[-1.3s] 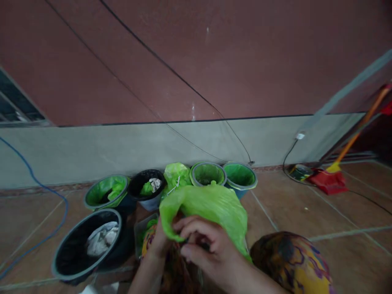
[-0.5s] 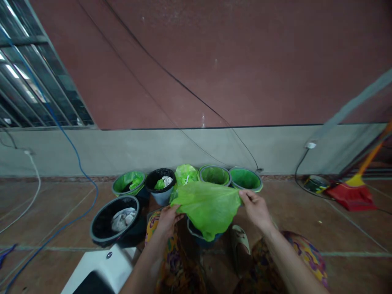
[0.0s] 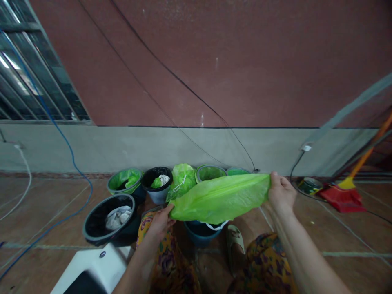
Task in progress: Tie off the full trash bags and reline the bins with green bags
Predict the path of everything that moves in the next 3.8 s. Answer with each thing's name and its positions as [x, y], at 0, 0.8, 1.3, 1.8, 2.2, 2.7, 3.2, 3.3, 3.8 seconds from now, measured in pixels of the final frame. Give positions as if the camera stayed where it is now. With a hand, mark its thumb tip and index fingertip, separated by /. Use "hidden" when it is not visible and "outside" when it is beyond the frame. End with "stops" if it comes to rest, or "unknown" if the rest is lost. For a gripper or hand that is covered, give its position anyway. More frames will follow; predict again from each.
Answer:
green drawstring trash bag: [220, 198] [220, 196] [192, 202] [210, 204] [228, 210] [203, 209] [203, 209] [201, 210] [207, 211]
right hand: [274, 171]/[270, 180] [176, 235]/[170, 223] [220, 190]/[217, 192] [233, 188]/[227, 186] [190, 225]/[187, 207] [206, 218]/[206, 208] [199, 212]/[199, 210] [205, 210]/[204, 213] [230, 191]/[227, 192]

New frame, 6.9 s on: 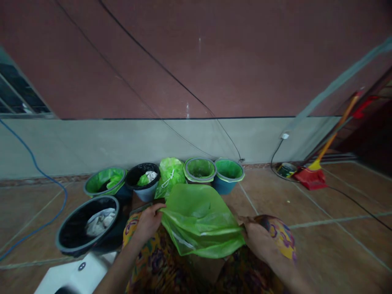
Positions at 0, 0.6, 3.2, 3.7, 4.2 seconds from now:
green drawstring trash bag: [200, 220] [206, 211] [194, 213] [190, 211] [194, 207]
left hand: [159, 211]/[167, 207] [180, 203]/[186, 199] unknown
right hand: [246, 229]/[237, 223] [179, 233]/[191, 200] [202, 204]/[208, 204] [204, 202]/[207, 199] [223, 209]/[225, 205]

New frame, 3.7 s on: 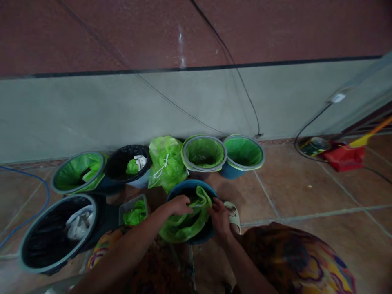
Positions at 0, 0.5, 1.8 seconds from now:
green drawstring trash bag: [189, 219] [194, 212] [198, 212]
left hand: [191, 210]/[187, 212] [160, 190]/[165, 187] [177, 190]/[176, 188]
right hand: [208, 207]/[212, 198] [233, 214]/[235, 206] [201, 186]/[203, 179]

